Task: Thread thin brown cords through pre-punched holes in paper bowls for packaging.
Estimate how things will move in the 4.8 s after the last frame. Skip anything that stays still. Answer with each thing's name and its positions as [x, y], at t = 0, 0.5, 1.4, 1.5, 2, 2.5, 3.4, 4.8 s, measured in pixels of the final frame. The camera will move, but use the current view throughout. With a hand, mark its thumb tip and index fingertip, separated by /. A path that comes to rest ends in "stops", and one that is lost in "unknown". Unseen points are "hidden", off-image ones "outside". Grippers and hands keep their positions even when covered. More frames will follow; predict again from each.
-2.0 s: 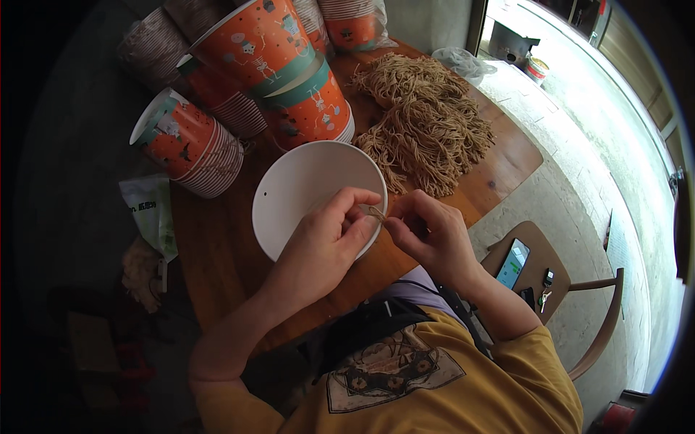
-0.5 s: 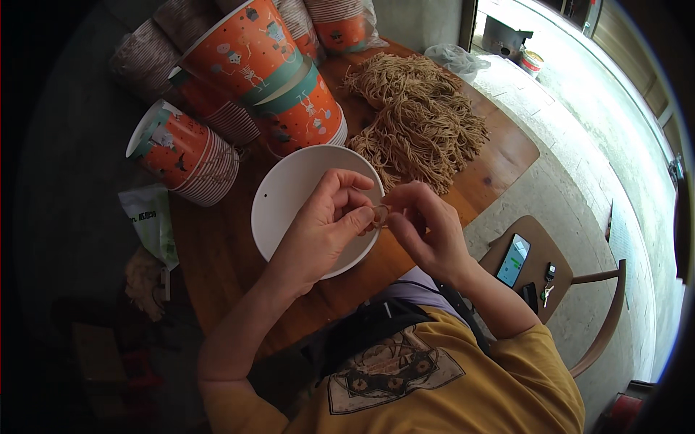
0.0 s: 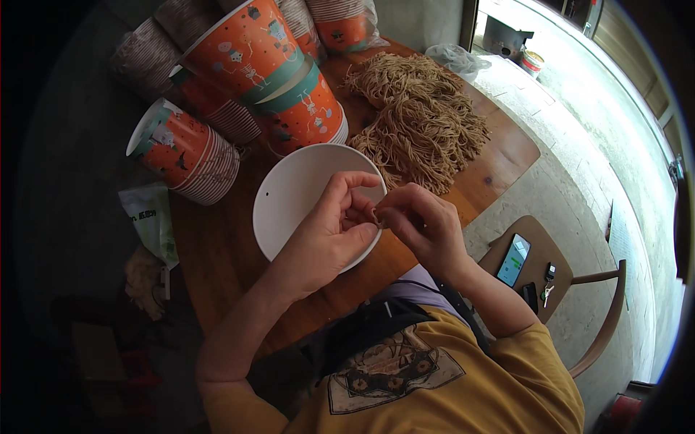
thin brown cord: [377, 217] [376, 217] [378, 218] [379, 217] [383, 212] [387, 209] [390, 206] [397, 189]
left hand: [377, 222]/[379, 186] [367, 217]/[369, 209] [373, 216]/[371, 209] [375, 216]/[371, 208] [380, 213]/[374, 213] [382, 214]/[373, 208] [379, 205]/[376, 200] [381, 197]/[388, 193]

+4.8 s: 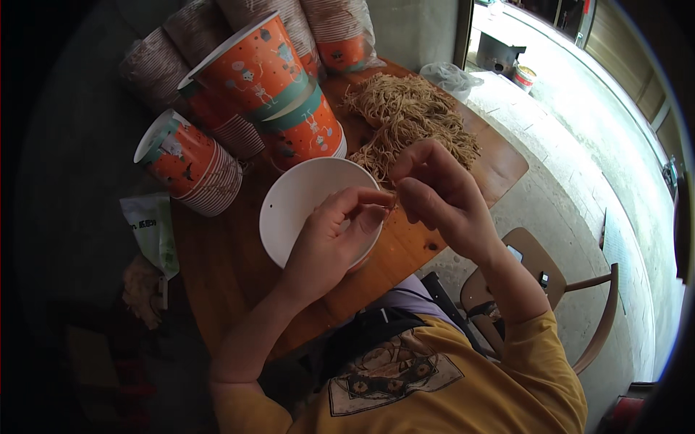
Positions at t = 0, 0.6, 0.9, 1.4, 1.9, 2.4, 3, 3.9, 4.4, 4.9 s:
orange patterned paper bowl: [313, 206] [306, 212] [310, 220] [315, 217] [324, 217] [304, 204] [264, 230] stops
thin brown cord: [393, 201] [393, 200] [398, 204] [396, 219] [401, 228] [352, 222] [313, 201] [299, 204] [310, 207] [313, 212]
left hand: [379, 208]/[385, 205] [385, 222]/[383, 215] [379, 237]/[377, 224] [373, 244]/[368, 237] [382, 250]/[370, 246] [288, 251]/[288, 247] [211, 223]/[217, 222] [284, 262]/[289, 241] [330, 282]/[327, 256] [314, 288]/[317, 270]
right hand: [407, 187]/[399, 175] [423, 135]/[410, 117] [452, 117]/[437, 102] [470, 164]/[461, 152] [470, 163]/[453, 156] [471, 152]/[426, 160] [418, 188]/[402, 180] [335, 260]/[336, 249] [341, 270]/[343, 267] [338, 284]/[335, 274]

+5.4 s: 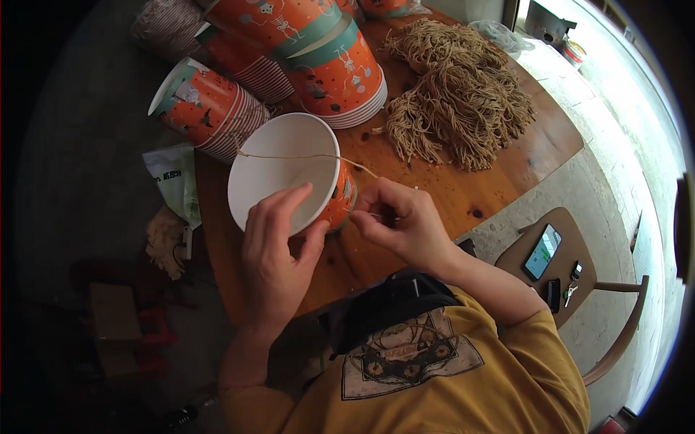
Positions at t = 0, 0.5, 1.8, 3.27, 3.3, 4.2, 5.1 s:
orange patterned paper bowl: [291, 174] [289, 174] [289, 164] [291, 159] [291, 159] [294, 159] [300, 163]
thin brown cord: [337, 157] [335, 152] [344, 137] [349, 163] [349, 163] [350, 170] [345, 175]
left hand: [318, 222]/[313, 192] [322, 219]/[322, 193] [303, 169]/[310, 180] [343, 160]/[354, 163] [343, 161]/[354, 163] [349, 173]/[348, 151] [346, 188]/[339, 168]
right hand: [356, 222]/[365, 217] [341, 213]/[347, 210] [374, 223]/[371, 199] [365, 172]/[375, 169] [366, 172]/[375, 170] [371, 168]/[356, 153] [353, 177]/[355, 168]

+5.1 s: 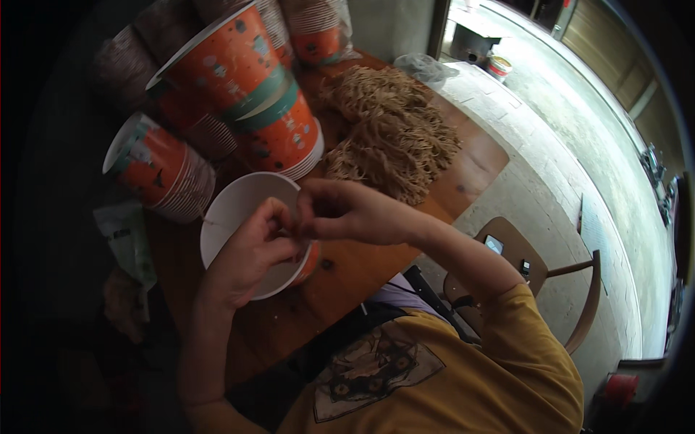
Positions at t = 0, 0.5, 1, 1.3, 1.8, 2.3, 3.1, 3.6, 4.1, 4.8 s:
thin brown cord: [298, 232] [304, 230] [282, 238] [231, 226] [311, 225] [300, 222] [293, 211] [294, 212] [300, 216] [308, 217]
left hand: [300, 244]/[291, 226] [297, 238]/[289, 220] [296, 236]/[282, 216] [293, 236]/[284, 217] [292, 234]/[288, 226] [291, 235]/[286, 229] [297, 230]/[293, 228] [297, 230]/[294, 223] [298, 229]/[289, 218] [298, 221]/[293, 210]
right hand: [305, 234]/[305, 226] [312, 238]/[308, 223] [311, 240]/[301, 230] [307, 238]/[306, 226] [310, 232]/[313, 221] [310, 231]/[312, 221] [314, 230]/[318, 219] [314, 232]/[318, 222] [320, 223]/[324, 214] [326, 224]/[320, 211]

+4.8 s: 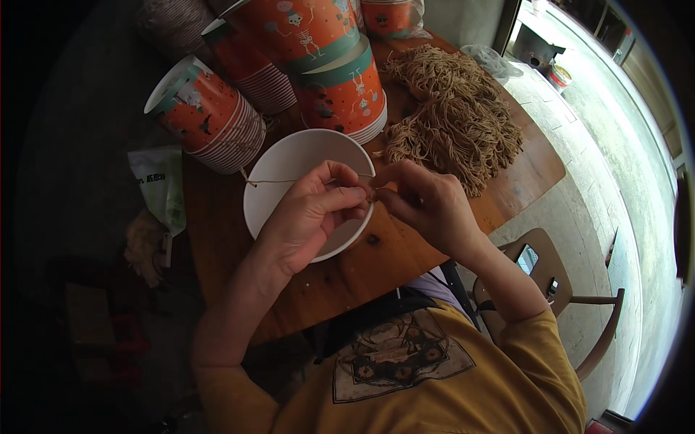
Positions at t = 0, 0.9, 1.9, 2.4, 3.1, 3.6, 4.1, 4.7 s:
thin brown cord: [368, 187] [372, 191] [375, 192] [375, 197] [376, 196] [384, 195] [393, 200] [394, 202]
left hand: [358, 189]/[354, 175] [370, 197]/[364, 186] [368, 192]/[359, 187] [369, 195]/[363, 187] [371, 193]/[367, 186] [382, 209]/[384, 189] [380, 209]/[379, 196] [376, 205]/[373, 196]
right hand: [386, 197]/[382, 182] [380, 198]/[387, 185] [382, 210]/[386, 197] [379, 213]/[387, 204] [382, 207]/[387, 198] [395, 194]/[391, 193] [405, 201]/[402, 200] [415, 214]/[412, 214]

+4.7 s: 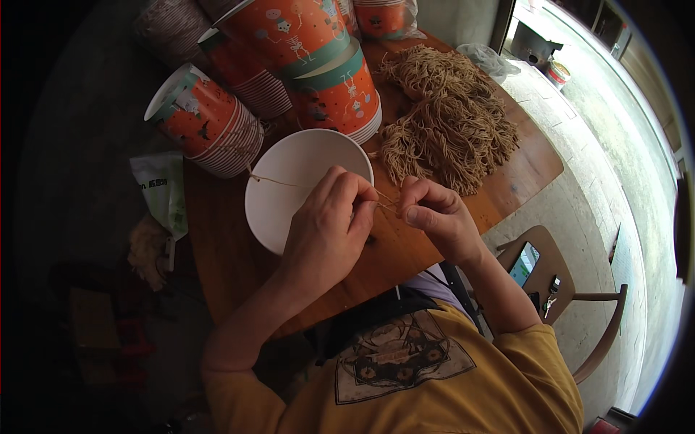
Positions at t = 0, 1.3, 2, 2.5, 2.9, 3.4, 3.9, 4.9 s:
orange patterned paper bowl: [305, 191] [230, 225] [167, 97] [194, 109] [182, 114] stops
thin brown cord: [386, 201] [195, 149] hidden hidden hidden hidden hidden hidden
orange patterned paper bowl: [287, 33] [287, 33] [287, 33] [276, 25] [209, 60] [257, 199] stops
thin brown cord: hidden hidden hidden hidden hidden hidden [392, 134] [383, 198]
left hand: [368, 205]/[364, 195] [148, 164]/[158, 141] [146, 112]/[120, 106] [182, 102]/[159, 86] [159, 157]/[99, 134] [270, 245]/[261, 238] [290, 243]/[282, 234] [264, 253]/[270, 228]
right hand: [406, 212]/[403, 213] [291, 228]/[253, 148] [168, 64]/[189, 57] [262, 28]/[254, 2] [247, 80]/[229, 69] [409, 125]/[405, 118] [414, 144]/[407, 137] [309, 274]/[304, 266]

